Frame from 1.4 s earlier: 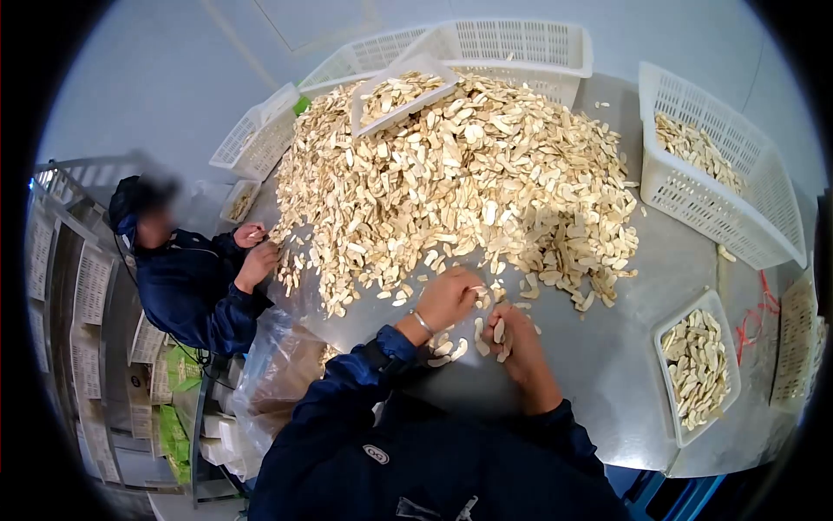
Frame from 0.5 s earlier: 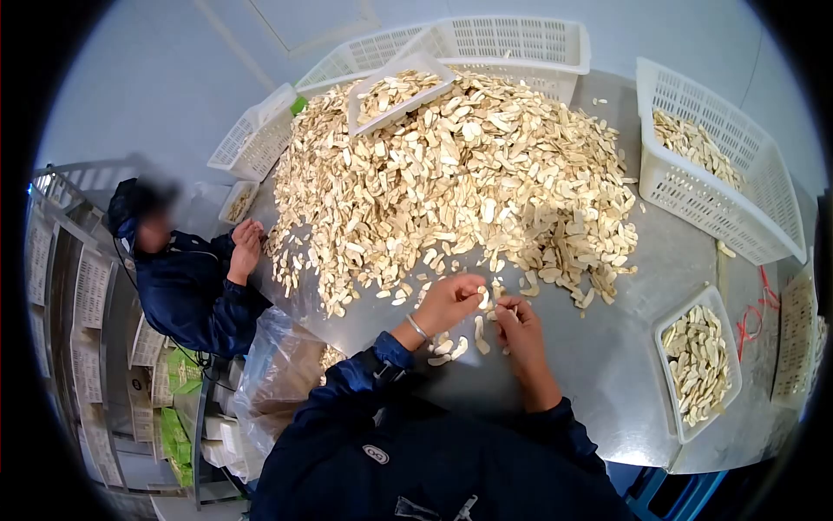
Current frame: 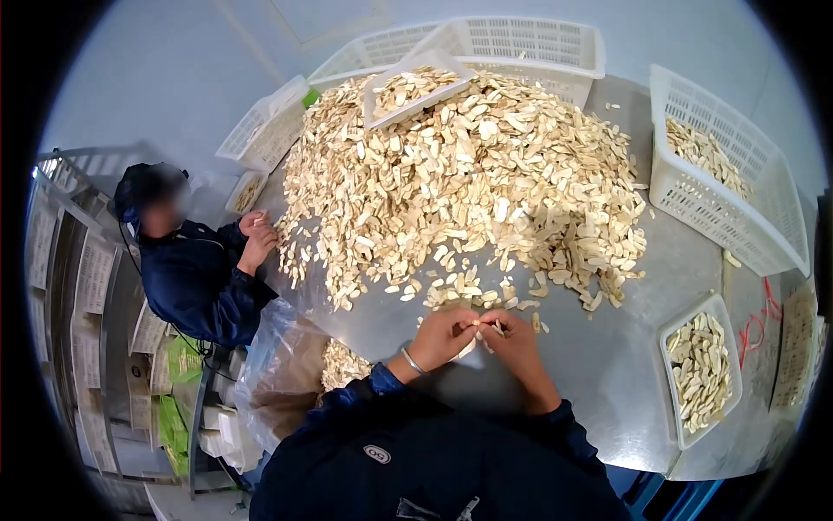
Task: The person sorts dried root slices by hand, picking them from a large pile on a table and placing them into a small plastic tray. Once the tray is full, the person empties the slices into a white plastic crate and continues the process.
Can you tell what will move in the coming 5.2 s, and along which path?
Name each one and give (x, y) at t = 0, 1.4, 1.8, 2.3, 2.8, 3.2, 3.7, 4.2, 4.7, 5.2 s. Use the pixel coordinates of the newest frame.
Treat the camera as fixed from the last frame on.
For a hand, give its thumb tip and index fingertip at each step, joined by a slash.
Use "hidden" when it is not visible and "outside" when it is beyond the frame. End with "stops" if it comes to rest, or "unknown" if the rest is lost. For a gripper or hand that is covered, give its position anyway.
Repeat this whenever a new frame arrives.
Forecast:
handful of dried root slices: (489, 341) (509, 343) (515, 341) (512, 342) (502, 344) (517, 336) (525, 336) (545, 330) stops
left hand: (478, 329)/(479, 322) (460, 292)/(458, 288) (466, 285)/(465, 280) (451, 289)/(449, 284) (465, 314)/(466, 311) (463, 292)/(459, 287) (418, 287)/(419, 285) (448, 309)/(454, 300) (434, 307)/(434, 306) (428, 312)/(428, 306)
right hand: (482, 327)/(481, 324) (502, 312)/(499, 307) (513, 306)/(510, 301) (510, 307)/(506, 302) (495, 315)/(492, 317) (520, 301)/(512, 301) (531, 300)/(524, 296) (555, 294)/(549, 291) stops

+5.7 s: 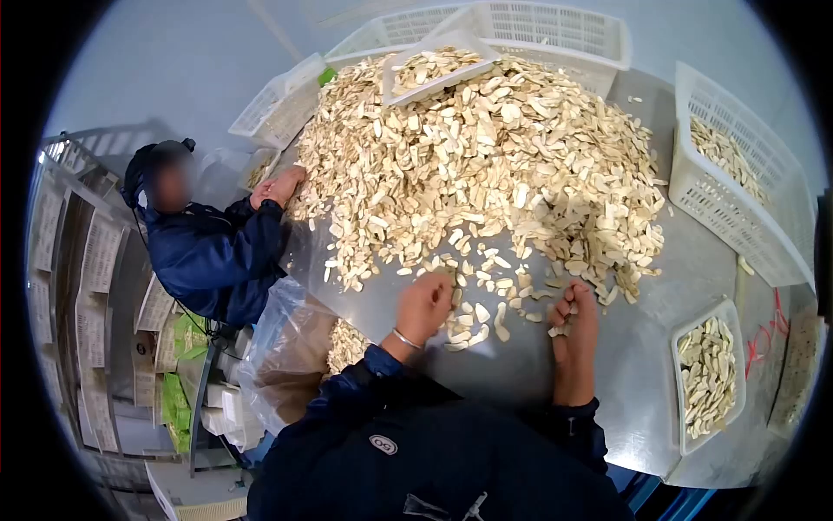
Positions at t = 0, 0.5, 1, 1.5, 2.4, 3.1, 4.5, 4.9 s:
handful of dried root slices: (562, 323) (586, 320) (583, 322) (573, 322) (567, 324) (563, 325) stops
broad dried root slice: hidden hidden hidden hidden hidden hidden (408, 262) (430, 284)
left hand: (452, 287)/(449, 286) (561, 339)/(572, 320) (460, 286)/(458, 281) (470, 302)/(469, 287) (387, 258)/(375, 238) (365, 209)/(362, 207) (393, 266)/(396, 259) (352, 232)/(354, 225)
right hand: (579, 287)/(573, 285) (611, 289)/(606, 283) (609, 287)/(605, 283) (593, 282)/(590, 286) (585, 283)/(581, 283) (580, 283)/(577, 283) stops

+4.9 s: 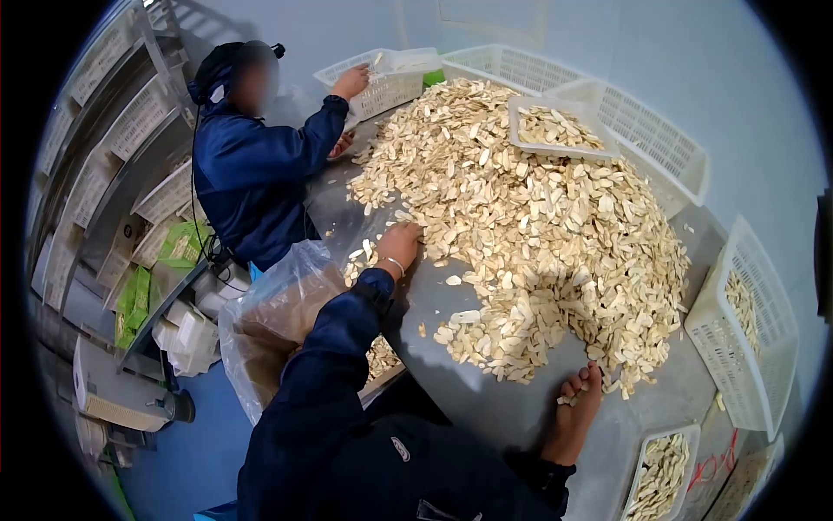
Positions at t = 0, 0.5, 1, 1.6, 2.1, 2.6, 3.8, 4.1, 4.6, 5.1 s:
handful of dried root slices: (569, 396) (567, 396) (567, 398) hidden hidden hidden (429, 390) (414, 369) (409, 350) (432, 345)
broad dried root slice: (466, 317) (466, 317) (467, 318) (492, 370) (501, 381) hidden hidden hidden hidden hidden
left hand: (413, 235)/(417, 230) (444, 280)/(447, 269) (470, 324)/(472, 308) (490, 374)/(508, 348) (464, 343)/(472, 328) (452, 353)/(466, 355) (447, 379)/(458, 379) (426, 355)/(437, 356) (420, 352)/(429, 351) (445, 347)/(453, 345)
right hand: (596, 369)/(593, 364) (593, 366)/(590, 363) (594, 368)/(592, 364) (509, 375)/(507, 368) (519, 376)/(514, 372) (549, 270)/(538, 274) (463, 311)/(463, 301) (484, 313)/(481, 305) (494, 309)/(497, 302) (489, 343)/(486, 343)

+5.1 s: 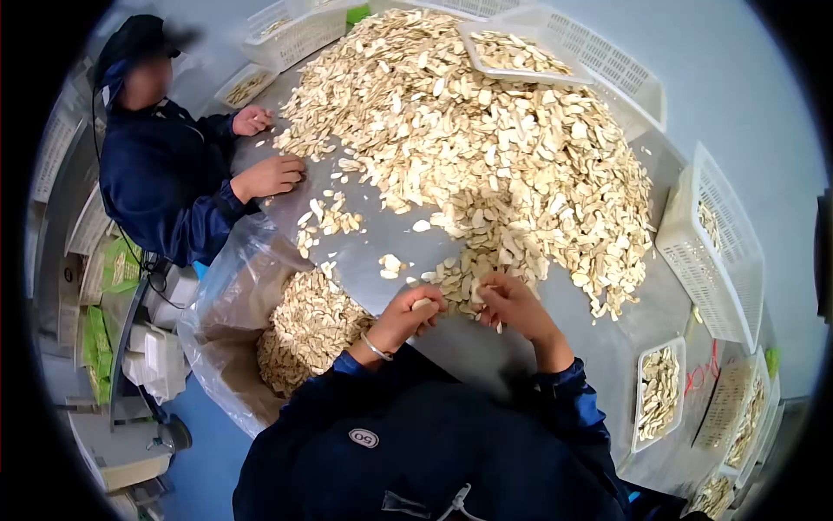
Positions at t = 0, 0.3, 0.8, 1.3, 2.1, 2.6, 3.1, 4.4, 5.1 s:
small white plastic tray: (659, 393) (659, 393) (659, 393) (659, 393) (659, 393) (659, 393) (659, 393) (662, 394) (770, 238)
handful of dried root slices: (422, 306) (435, 316) (436, 323) (434, 321) (436, 323) (424, 325) (525, 330) hidden hidden
left hand: (437, 305)/(444, 301) (453, 316)/(458, 312) (453, 324)/(459, 318) (449, 325)/(455, 319) (451, 325)/(456, 320) (437, 307)/(445, 308) (522, 323)/(530, 312) (510, 343)/(516, 339) (495, 344)/(498, 337)
right hand: (484, 292)/(480, 291) (487, 285)/(484, 281) (562, 171)/(548, 176) (508, 236)/(510, 235) (487, 230)/(489, 229) (555, 129)/(548, 126) (539, 308)/(516, 302) (636, 440)/(645, 435) (776, 295)/(776, 293)

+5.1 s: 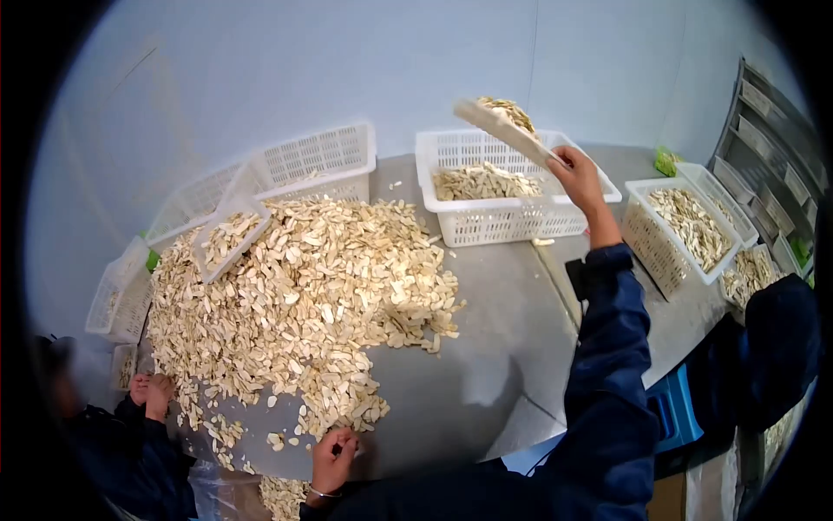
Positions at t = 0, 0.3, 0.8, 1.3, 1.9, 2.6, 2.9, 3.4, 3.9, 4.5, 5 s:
small white plastic tray: (505, 133) (516, 138) (557, 280) (528, 339) stops
small dried root slice: hidden hidden hidden hidden hidden (309, 402) (316, 410) (314, 416) (270, 447) hidden hidden
left hand: (353, 442)/(352, 436) (350, 449)/(347, 440) (370, 443)/(368, 433) (320, 452)/(317, 444) (297, 425)/(293, 424) (307, 408)/(307, 404) (317, 413)/(319, 411) (317, 418)/(320, 418) (277, 448)/(277, 446) (277, 439)/(264, 428) (274, 447)/(261, 434)
right hand: (550, 159)/(552, 157) (547, 160)/(540, 159) (580, 326)/(583, 317) (460, 377)/(461, 361) (320, 398)/(309, 394) (323, 405)/(319, 400) (323, 411)/(320, 407) (322, 417)/(318, 413) (324, 414)/(321, 411) (329, 408)/(325, 405) (329, 408)/(325, 406)

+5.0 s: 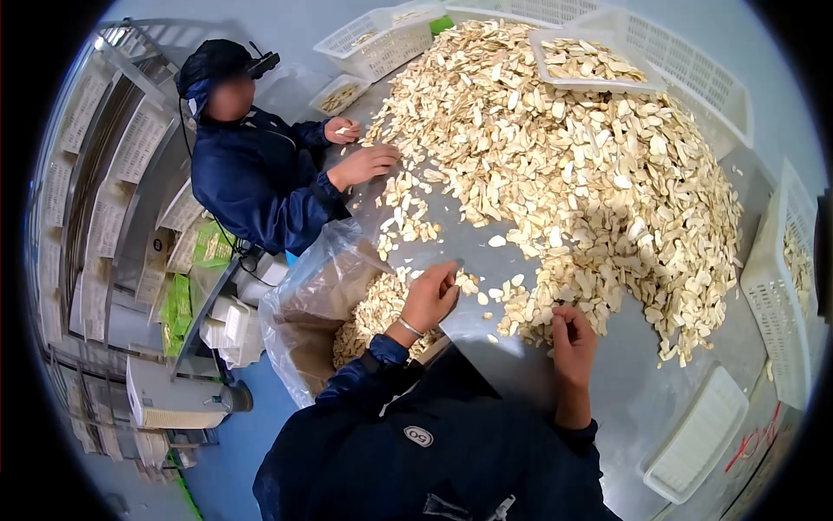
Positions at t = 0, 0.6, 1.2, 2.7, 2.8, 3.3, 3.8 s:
long dried root slice: hidden hidden hidden hidden hidden (591, 282) (577, 306)
left hand: (455, 289)/(457, 267) (452, 280)/(450, 269) (466, 281)/(466, 276) (555, 246)/(551, 238) (559, 266)/(552, 261) (584, 284)/(593, 271) (572, 304)/(577, 295)
right hand: (556, 319)/(555, 312) (556, 319)/(555, 313) (559, 320)/(557, 314) (561, 323)/(550, 313) (573, 311)/(561, 304) (604, 313)/(594, 307) (584, 314)/(584, 311)

